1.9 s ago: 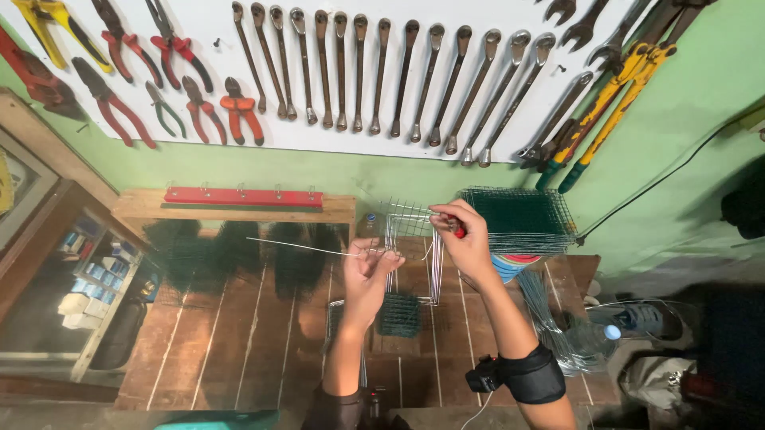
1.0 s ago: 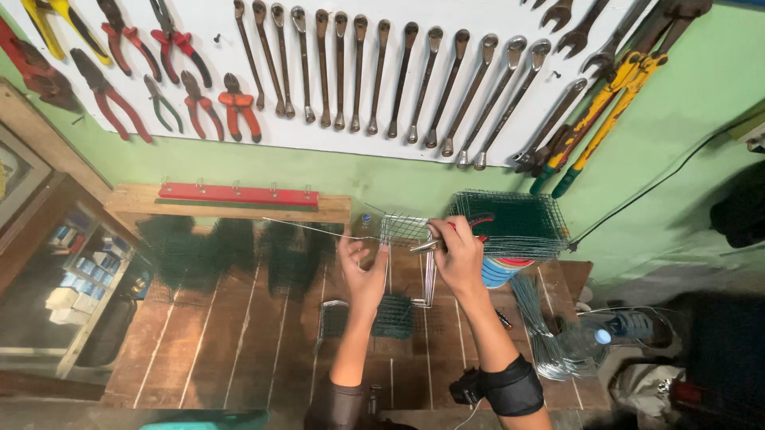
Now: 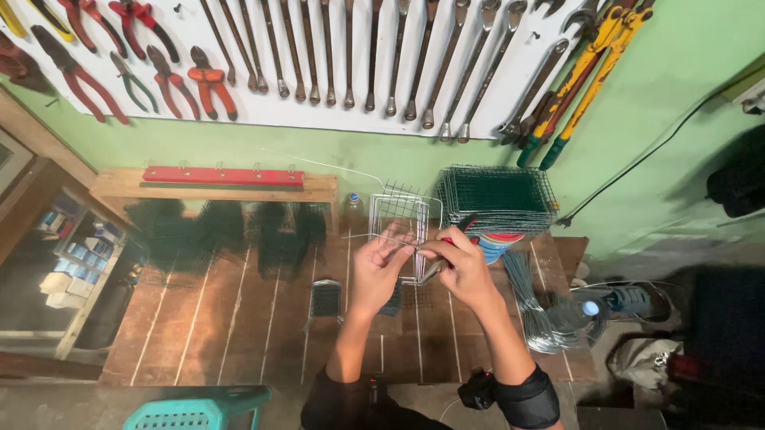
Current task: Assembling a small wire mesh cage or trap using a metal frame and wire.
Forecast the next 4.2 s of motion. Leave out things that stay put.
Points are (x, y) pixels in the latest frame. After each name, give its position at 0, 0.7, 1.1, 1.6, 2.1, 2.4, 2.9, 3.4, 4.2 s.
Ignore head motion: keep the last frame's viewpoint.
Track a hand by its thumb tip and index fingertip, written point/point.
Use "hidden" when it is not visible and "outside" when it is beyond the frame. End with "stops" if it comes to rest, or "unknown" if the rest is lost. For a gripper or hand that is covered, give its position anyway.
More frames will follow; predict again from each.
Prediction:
bent silver wire frame: (400, 219) (415, 224) (415, 227) (418, 231) (421, 236) (421, 237) (424, 239) stops
small wire mesh panel: (399, 215) (405, 219) (403, 223) (408, 230) (413, 230) (415, 230) (415, 235) (416, 241) (431, 248)
red-handled pliers: (447, 252) (461, 256) (457, 266) (454, 263) (471, 251) (473, 253) (475, 255) (470, 260) (461, 274)
left hand: (408, 249)/(400, 222) (420, 252)/(411, 236) (424, 255)/(415, 244) (425, 259)/(417, 244) (428, 261)/(416, 240) (429, 261)/(419, 242) (430, 264)/(421, 245) (434, 267)/(425, 249) (435, 273)/(428, 254)
right hand: (441, 258)/(425, 244) (435, 262)/(437, 252) (433, 261)/(442, 256) (437, 260)/(441, 259) (441, 269)/(456, 248) (443, 269)/(460, 245) (443, 271)/(459, 248) (442, 274)/(455, 251) (445, 276)/(454, 273)

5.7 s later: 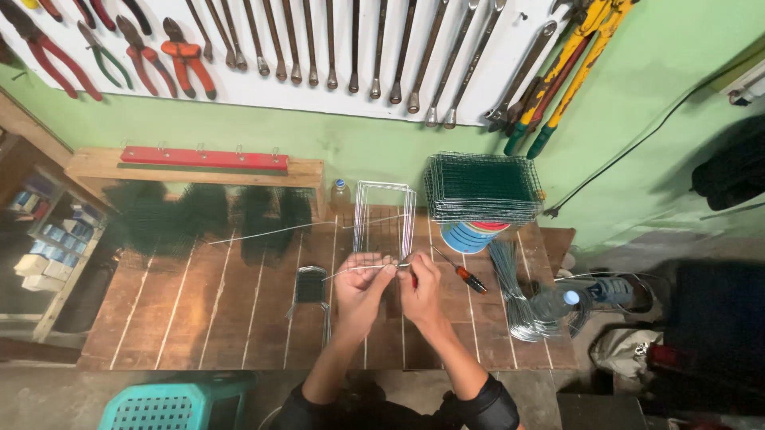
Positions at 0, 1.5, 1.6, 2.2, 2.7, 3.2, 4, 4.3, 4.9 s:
bent silver wire frame: (371, 242) (342, 268) (342, 267) (339, 268) (336, 268) (334, 267) (376, 213) (391, 212) (412, 219)
small wire mesh panel: (380, 244) (351, 271) (351, 270) (350, 271) (348, 269) (341, 269) (375, 210) (389, 209) (401, 213)
red-handled pliers: (412, 274) (386, 282) (386, 281) (383, 280) (379, 281) (379, 281) (416, 241) (431, 246) (446, 254)
left hand: (389, 269)/(378, 254) (357, 294)/(349, 282) (356, 294)/(348, 282) (354, 294)/(344, 282) (351, 294)/(341, 282) (351, 291)/(341, 280) (391, 243)/(377, 224) (412, 243)/(400, 228) (431, 250)/(416, 236)
right hand: (401, 267)/(408, 270) (365, 297)/(378, 281) (364, 297)/(377, 281) (360, 297)/(375, 281) (355, 297)/(371, 281) (356, 294)/(370, 280) (397, 240)/(407, 235) (421, 238)/(428, 239) (440, 247)/(436, 252)

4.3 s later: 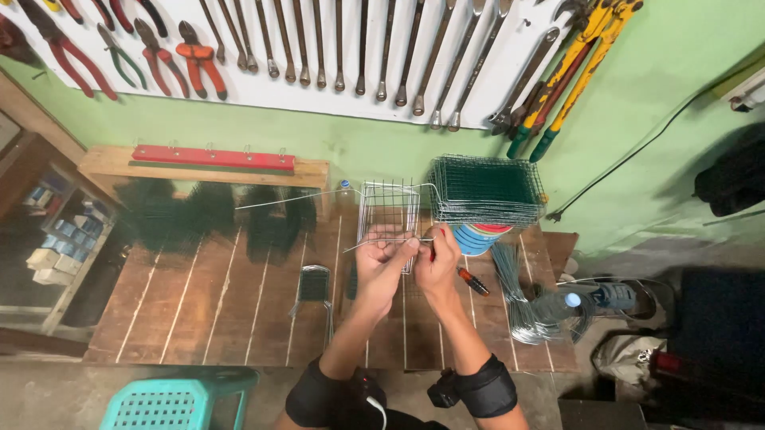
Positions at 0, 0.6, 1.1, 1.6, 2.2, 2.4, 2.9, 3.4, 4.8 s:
bent silver wire frame: (392, 213) (413, 219) (419, 217) (415, 211) (423, 212) (423, 211) (428, 213) (438, 220) (429, 226)
small wire mesh panel: (390, 209) (402, 214) (403, 213) (402, 203) (408, 205) (407, 205) (412, 205) (424, 221) (422, 227)
red-handled pliers: (432, 246) (446, 254) (445, 257) (468, 254) (475, 249) (475, 251) (488, 239) (490, 237) (479, 236)
left hand: (412, 243)/(401, 228) (431, 250)/(417, 236) (433, 247)/(419, 233) (432, 241)/(419, 225) (437, 241)/(423, 224) (437, 242)/(422, 225) (440, 244)/(426, 222) (447, 251)/(431, 217) (432, 250)/(429, 237)
right hand: (422, 239)/(428, 239) (440, 247)/(436, 252) (441, 248)/(427, 247) (448, 243)/(453, 235) (451, 242)/(453, 237) (456, 245)/(455, 235) (469, 243)/(475, 226) (454, 261)/(471, 234) (443, 258)/(460, 234)

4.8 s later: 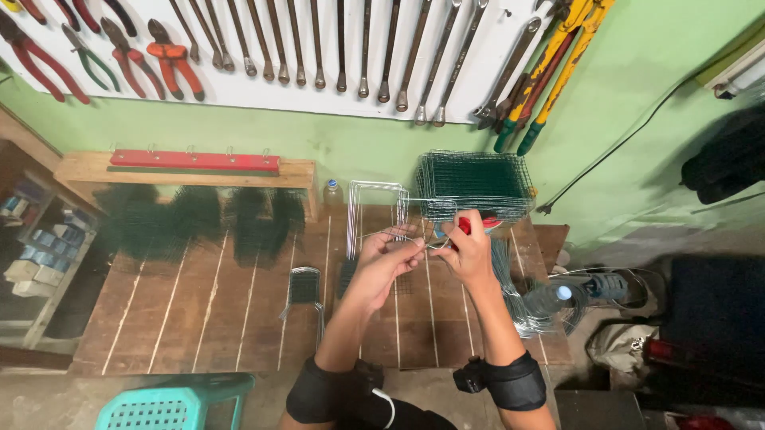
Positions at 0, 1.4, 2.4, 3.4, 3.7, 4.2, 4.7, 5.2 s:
bent silver wire frame: (414, 220) (412, 219) (378, 219) (349, 201) (333, 210) (324, 214) stops
small wire mesh panel: (406, 221) (408, 218) (376, 217) (345, 194) (336, 207) (327, 210) (321, 206) (318, 208)
red-handled pliers: (464, 228) (454, 246) (475, 245) (389, 230) (377, 246) (369, 250) (375, 249) (368, 251)
left hand: (416, 243)/(414, 231) (423, 246)/(422, 242) (399, 250)/(389, 234) (306, 223)/(283, 192) (330, 239)/(328, 215) (326, 239)/(317, 211) stops
right hand: (428, 251)/(446, 227) (426, 250)/(444, 250) (458, 228)/(466, 237) (377, 213)/(377, 218) (367, 229)/(366, 232) (354, 239)/(359, 241) (359, 237)/(361, 241) (356, 236)/(359, 235)

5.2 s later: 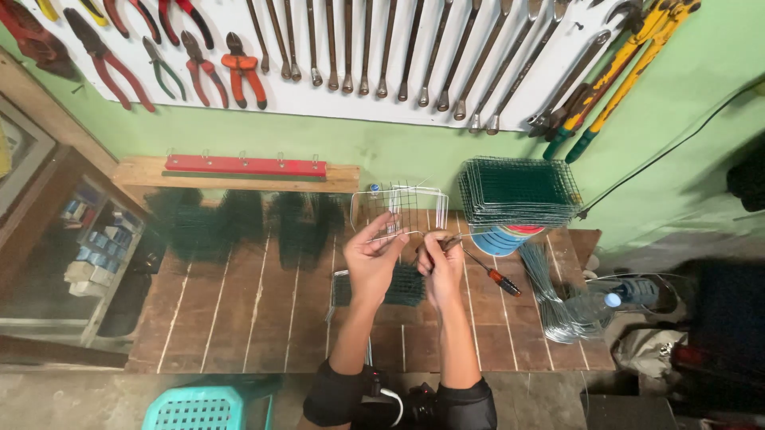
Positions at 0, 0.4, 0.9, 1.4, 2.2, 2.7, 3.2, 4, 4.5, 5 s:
bent silver wire frame: (398, 215) (404, 219) (390, 230) (390, 233) (388, 239) (383, 237) (385, 234) (381, 233) stops
small wire mesh panel: (392, 209) (406, 219) (380, 234) (376, 236) (372, 243) (367, 242) (369, 238) (365, 240) stops
left hand: (405, 238)/(390, 212) (385, 230)/(368, 211) (367, 229)/(358, 211) (369, 234)/(361, 219) (367, 242)/(355, 225) (362, 240)/(354, 232) (364, 236)/(352, 221) (352, 225)/(349, 219) stops
right hand: (430, 236)/(431, 235) (437, 233)/(430, 236) (429, 242)/(421, 244) (431, 242)/(423, 245) (432, 247)/(426, 251) (428, 247)/(422, 251) (431, 243)/(427, 247) (424, 244)/(415, 247) stops

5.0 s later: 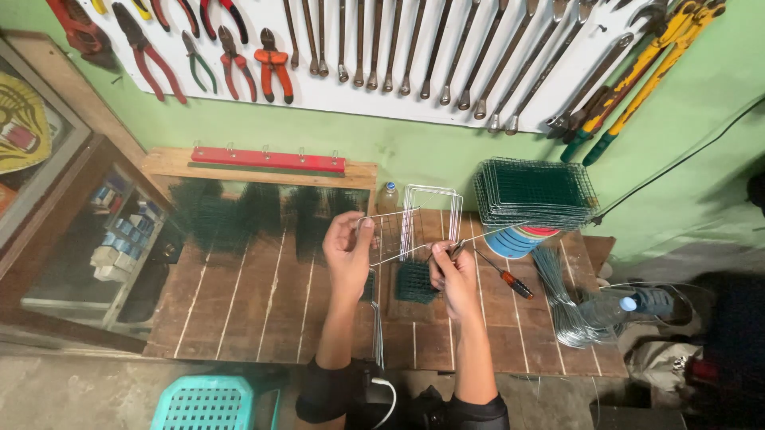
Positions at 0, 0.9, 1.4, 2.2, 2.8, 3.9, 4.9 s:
bent silver wire frame: (397, 232) (397, 233) (402, 233) (404, 231) (404, 233) (434, 226) (412, 239)
small wire mesh panel: (380, 235) (382, 235) (389, 235) (393, 233) (402, 235) (424, 226) (402, 242)
red-handled pliers: (449, 256) (449, 257) (450, 257) (452, 256) (452, 255) (467, 259) (454, 261)
left hand: (369, 223)/(364, 216) (365, 221)/(367, 219) (370, 222)/(381, 229) (371, 224)/(381, 225) (376, 226)/(384, 231) (411, 255)/(391, 211) (371, 227)/(379, 230)
right hand: (438, 248)/(430, 251) (438, 248)/(433, 254) (440, 246)/(435, 252) (443, 244)/(440, 250) (440, 246)/(438, 251) (462, 242)/(461, 248) (442, 249)/(442, 258)

